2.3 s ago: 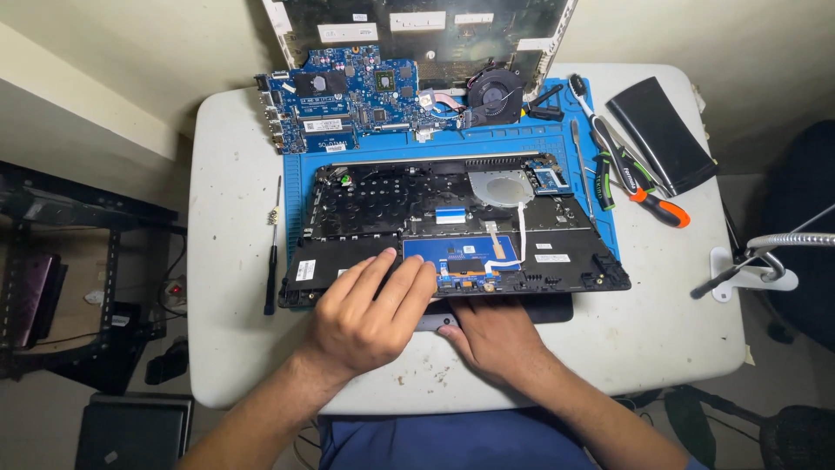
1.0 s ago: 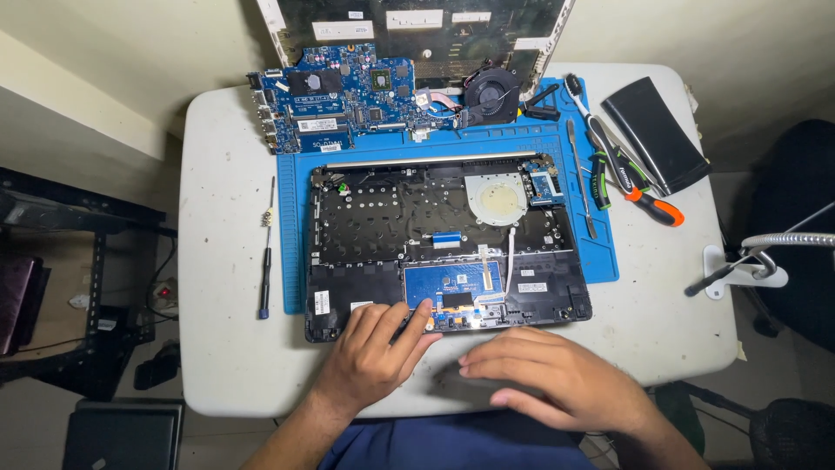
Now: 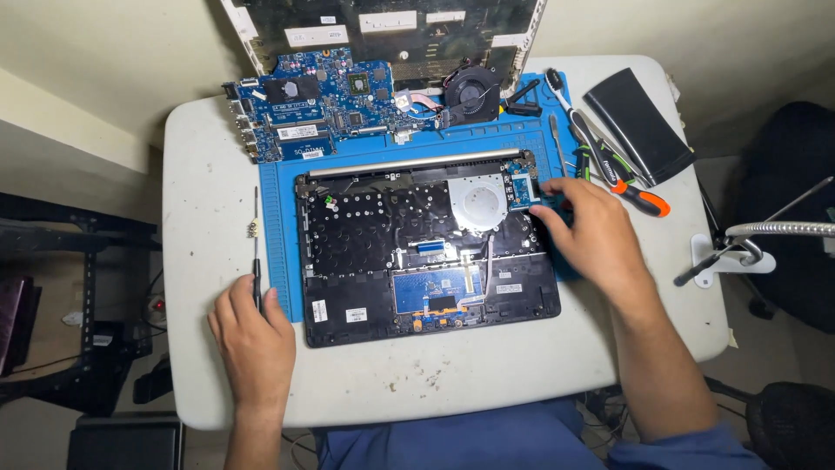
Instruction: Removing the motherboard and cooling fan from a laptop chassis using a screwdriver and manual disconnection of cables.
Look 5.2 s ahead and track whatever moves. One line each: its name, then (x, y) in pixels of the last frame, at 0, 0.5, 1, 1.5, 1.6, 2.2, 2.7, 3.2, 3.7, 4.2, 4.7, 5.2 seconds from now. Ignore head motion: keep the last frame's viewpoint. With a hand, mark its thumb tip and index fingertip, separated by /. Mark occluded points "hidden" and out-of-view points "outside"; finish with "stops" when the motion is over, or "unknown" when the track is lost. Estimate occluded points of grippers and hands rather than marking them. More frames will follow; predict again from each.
thin screwdriver with blue-black handle: (256, 264) (234, 267) (399, 209) (534, 101) (550, 100) (553, 97) (560, 100) (566, 98) (570, 104) stops
left hand: (270, 292)/(252, 278) (231, 312)/(221, 298) (388, 211)/(371, 190) (502, 85)/(501, 81) (521, 84)/(519, 80) (534, 80)/(538, 78) (543, 82)/(546, 83) (549, 82)/(553, 90) (547, 91)/(559, 90) (551, 94)/(563, 93) (552, 92)/(568, 92) (561, 85)/(581, 75)

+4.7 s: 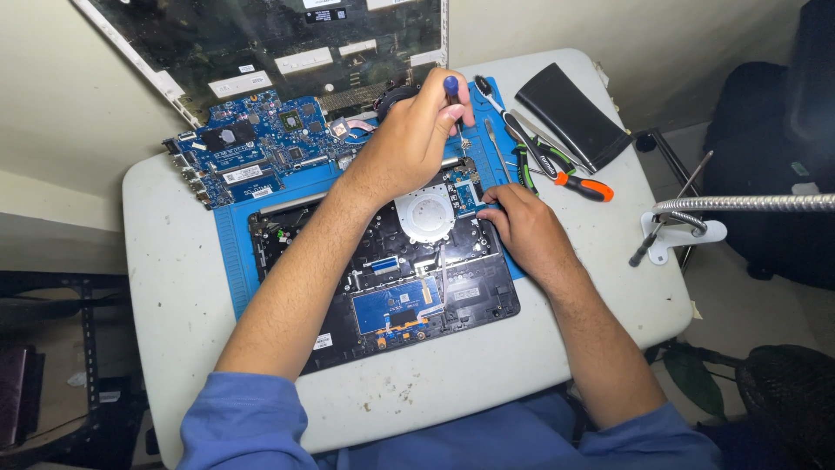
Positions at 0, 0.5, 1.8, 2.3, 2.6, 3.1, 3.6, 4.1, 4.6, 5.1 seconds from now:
left hand: (451, 108)/(466, 105) (464, 98)/(474, 87) (498, 84)/(483, 97) (490, 84)/(475, 96) (479, 84)/(479, 92) (479, 84)/(468, 94) (490, 81)/(478, 94) (495, 87)/(483, 99) (497, 89)/(487, 94) (494, 92)/(494, 96)
right hand: (480, 211)/(486, 200) (480, 210)/(486, 200) (506, 192)/(515, 196) (532, 181)/(540, 185) (518, 190)/(540, 186) (532, 185)/(539, 176) (520, 180)/(533, 168) (476, 204)/(475, 184) stops

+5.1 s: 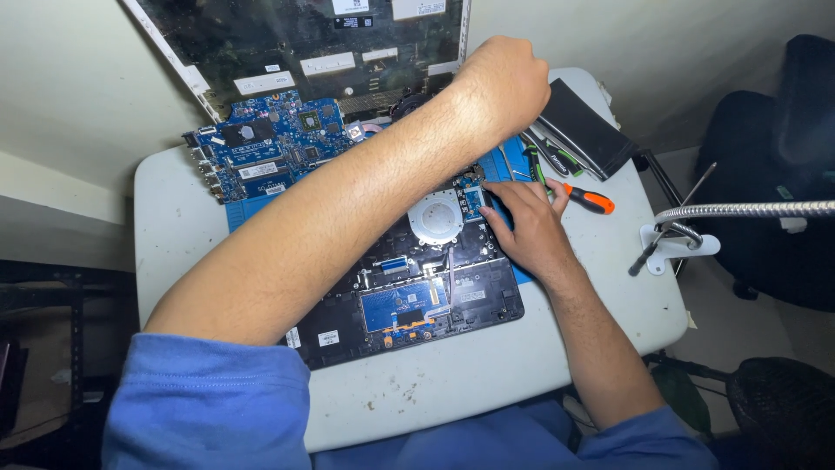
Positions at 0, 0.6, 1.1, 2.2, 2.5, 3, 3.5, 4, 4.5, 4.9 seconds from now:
thin screwdriver with blue-black handle: hidden hidden hidden (436, 129) (350, 125) (298, 194) (308, 197) (345, 189) (430, 153) (440, 147)
left hand: (506, 102)/(505, 106) (502, 96)/(502, 108) (500, 98)/(500, 107) (455, 93)/(433, 80) (324, 130)/(315, 139) (282, 200)/(288, 205) (291, 202)/(294, 208) (341, 195)/(331, 190) (432, 157)/(416, 150) (441, 146)/(428, 144)
right hand: (484, 210)/(483, 188) (479, 169)/(492, 151) (478, 166)/(498, 136) (496, 157)/(503, 150) (516, 157)/(537, 137) (523, 180)/(534, 170) (520, 190)/(524, 172) (522, 178)/(522, 163) (474, 200)/(480, 170) (475, 201)/(478, 172)

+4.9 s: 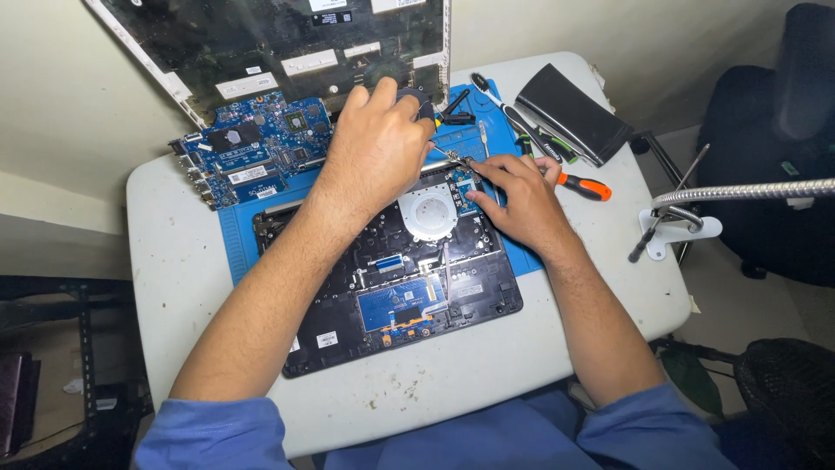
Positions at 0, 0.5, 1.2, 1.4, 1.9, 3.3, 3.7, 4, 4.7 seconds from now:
left hand: (429, 142)/(415, 140) (473, 112)/(460, 134) (487, 97)/(483, 112) (482, 98)/(472, 109) (479, 100)/(471, 109) (490, 97)/(485, 111) (487, 93)/(488, 111) (489, 97)/(489, 111) (506, 103)/(495, 118)
right hand: (468, 196)/(470, 165) (466, 196)/(474, 171) (467, 197)/(473, 172) (485, 176)/(486, 168) (486, 180)/(492, 166) (486, 170)/(482, 167) (479, 174)/(475, 171) stops

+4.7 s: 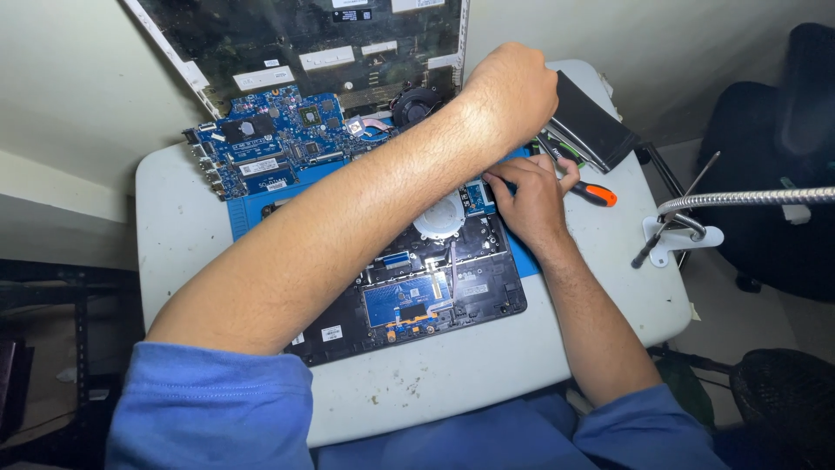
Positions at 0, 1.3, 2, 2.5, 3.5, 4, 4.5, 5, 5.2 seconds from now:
thin screwdriver with blue-black handle: hidden hidden hidden (404, 153) (178, 241) (184, 238) (183, 237) (191, 229) (212, 214)
left hand: (518, 105)/(507, 119) (520, 100)/(509, 120) (509, 97)/(505, 112) (408, 151)/(381, 151) (175, 243)/(157, 247) (185, 244)/(169, 234) (183, 242)/(167, 234) (191, 230)/(176, 228) (189, 213)/(196, 214)
right hand: (489, 175)/(485, 177) (493, 172)/(497, 179) (492, 166)/(487, 164) (521, 169)/(523, 170) (451, 223)/(448, 194) stops

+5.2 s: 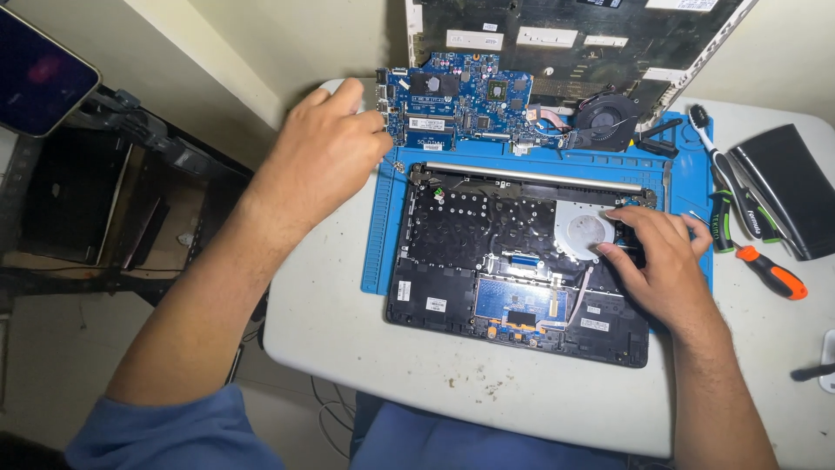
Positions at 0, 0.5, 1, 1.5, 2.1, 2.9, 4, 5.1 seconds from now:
thin screwdriver with blue-black handle: (385, 157) (410, 171) stops
left hand: (367, 148)/(373, 152) (377, 139)/(371, 173) (379, 123)/(385, 153) (386, 126)/(381, 150) (383, 120)/(374, 148) (393, 119)/(382, 144) (386, 123)/(381, 142) (383, 123)/(390, 143)
right hand: (601, 247)/(608, 220) (601, 248)/(607, 223) (604, 248)/(609, 225) (603, 251)/(608, 227) (604, 250)/(609, 226) (600, 253)/(596, 224) (596, 255)/(591, 229) (680, 239)/(658, 230)

